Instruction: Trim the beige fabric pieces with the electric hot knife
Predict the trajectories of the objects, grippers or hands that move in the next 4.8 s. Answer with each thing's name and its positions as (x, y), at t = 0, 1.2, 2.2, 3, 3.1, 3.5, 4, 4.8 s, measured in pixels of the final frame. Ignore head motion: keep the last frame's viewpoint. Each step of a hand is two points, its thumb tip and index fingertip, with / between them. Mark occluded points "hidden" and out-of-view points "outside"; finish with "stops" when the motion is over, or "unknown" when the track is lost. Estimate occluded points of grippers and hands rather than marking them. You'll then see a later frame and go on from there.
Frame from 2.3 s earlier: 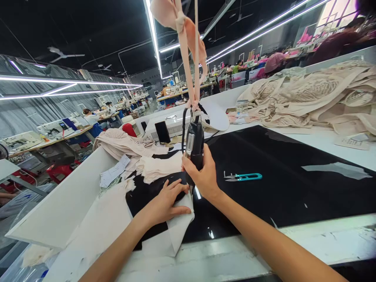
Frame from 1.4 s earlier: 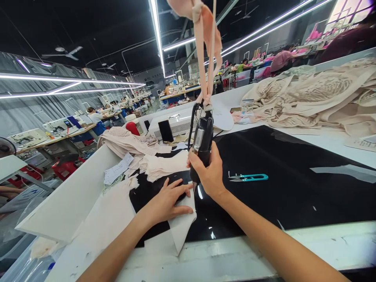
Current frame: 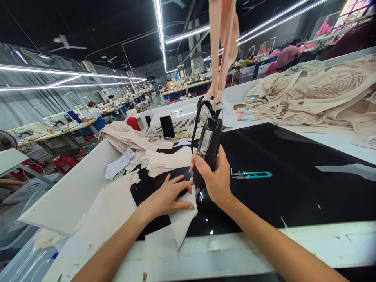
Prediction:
black electric hot knife: (208, 150) (206, 148) (205, 154) (225, 155) (226, 156) (230, 154) (234, 153) (232, 143)
beige fabric piece: (182, 215) (181, 216) (182, 214) (198, 214) (199, 214) (206, 208) (205, 209) (202, 213)
left hand: (194, 210)/(190, 198) (192, 210)/(192, 204) (186, 203)/(186, 198) (181, 211)/(194, 211) (186, 208)/(196, 207) (197, 210)/(199, 212) (193, 195)/(200, 197) (192, 204)/(199, 203)
right hand: (191, 155)/(200, 152) (188, 154)/(197, 153) (188, 158)/(197, 157) (204, 160)/(212, 158) (205, 161)/(212, 159) (209, 161)/(216, 152) (212, 160)/(221, 149) (208, 152)/(220, 144)

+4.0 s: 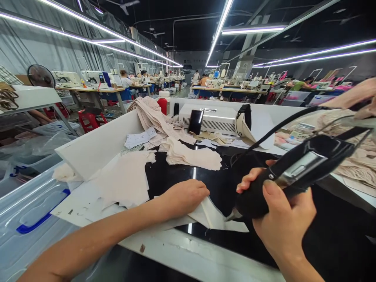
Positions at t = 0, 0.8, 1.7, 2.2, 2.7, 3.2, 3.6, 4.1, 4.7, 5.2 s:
black electric hot knife: (288, 177) (291, 165) (250, 151) (254, 152) (262, 156) (274, 161) (255, 157) (249, 157) (256, 161) (298, 175)
beige fabric piece: (207, 213) (203, 215) (203, 218) (203, 218) (201, 216) (203, 216) (200, 217) (200, 217) (200, 217) (193, 205)
left hand: (200, 195)/(206, 200) (196, 203)/(202, 205) (197, 204)/(202, 205) (197, 204)/(202, 204) (198, 204)/(201, 204) (203, 208)/(201, 211) (201, 210)/(203, 211) (201, 210)/(203, 212) (201, 209)/(202, 212) (210, 213)/(210, 216)
right hand: (256, 173)/(266, 167) (254, 164)/(267, 160) (227, 152)/(234, 153) (228, 153)/(236, 153) (235, 155)/(242, 156) (247, 159)/(250, 161) (229, 157)/(237, 159) (225, 157)/(232, 159) (234, 160)/(239, 164) (266, 170)/(271, 172)

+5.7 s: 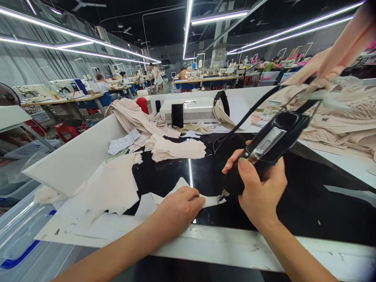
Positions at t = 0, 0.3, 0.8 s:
black electric hot knife: (263, 151) (256, 146) (246, 145)
right hand: (235, 154)/(243, 155) (232, 150)/(237, 152) (221, 149)/(227, 151)

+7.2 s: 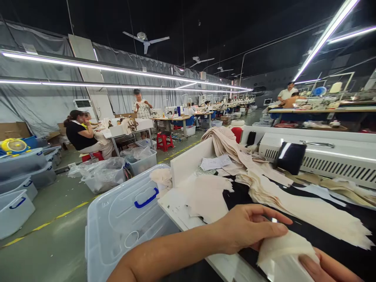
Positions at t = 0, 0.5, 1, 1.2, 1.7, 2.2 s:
beige fabric piece: (287, 257) (313, 216) (305, 188) (296, 192) (304, 204) (304, 204)
left hand: (301, 236)/(293, 226) (258, 184)/(262, 182) (273, 171)/(264, 167) (267, 177)/(259, 172) (249, 176)/(242, 170) (220, 196)/(216, 190)

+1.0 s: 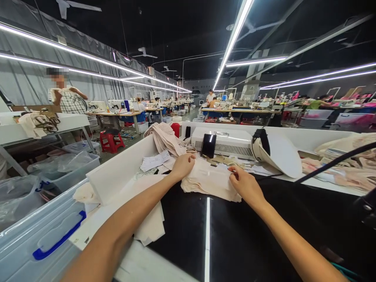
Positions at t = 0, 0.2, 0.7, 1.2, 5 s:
beige fabric piece: (210, 175) (207, 179) (212, 185) stops
beige fabric piece: hidden hidden hidden (158, 207) (204, 253)
left hand: (199, 160)/(194, 158) (196, 166)/(192, 162) (184, 169)/(180, 165) (162, 195)/(160, 190) (164, 236)/(166, 238)
right hand: (231, 174)/(226, 171) (224, 177)/(225, 175) (218, 184)/(216, 178) (200, 219)/(196, 213) (233, 233)/(231, 237)

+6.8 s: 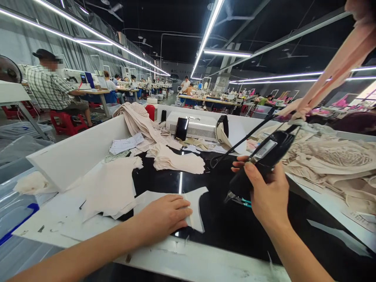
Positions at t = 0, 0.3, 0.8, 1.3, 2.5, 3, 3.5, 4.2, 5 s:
black electric hot knife: (261, 162) (262, 167) (280, 189) (269, 185) (268, 185) (268, 185) (268, 181) (263, 182) (260, 190)
left hand: (187, 223)/(192, 216) (191, 218)/(189, 221) (200, 236)/(194, 232) (199, 229)/(196, 233) (198, 232)/(197, 228) (197, 232)/(198, 230) stops
right hand: (240, 161)/(249, 156) (234, 164)/(247, 167) (249, 191)/(253, 176) (237, 190)/(244, 176) (232, 188)/(244, 177) (231, 188)/(245, 178) (233, 183)/(247, 174) (230, 182)/(242, 174) (226, 192)/(238, 179)

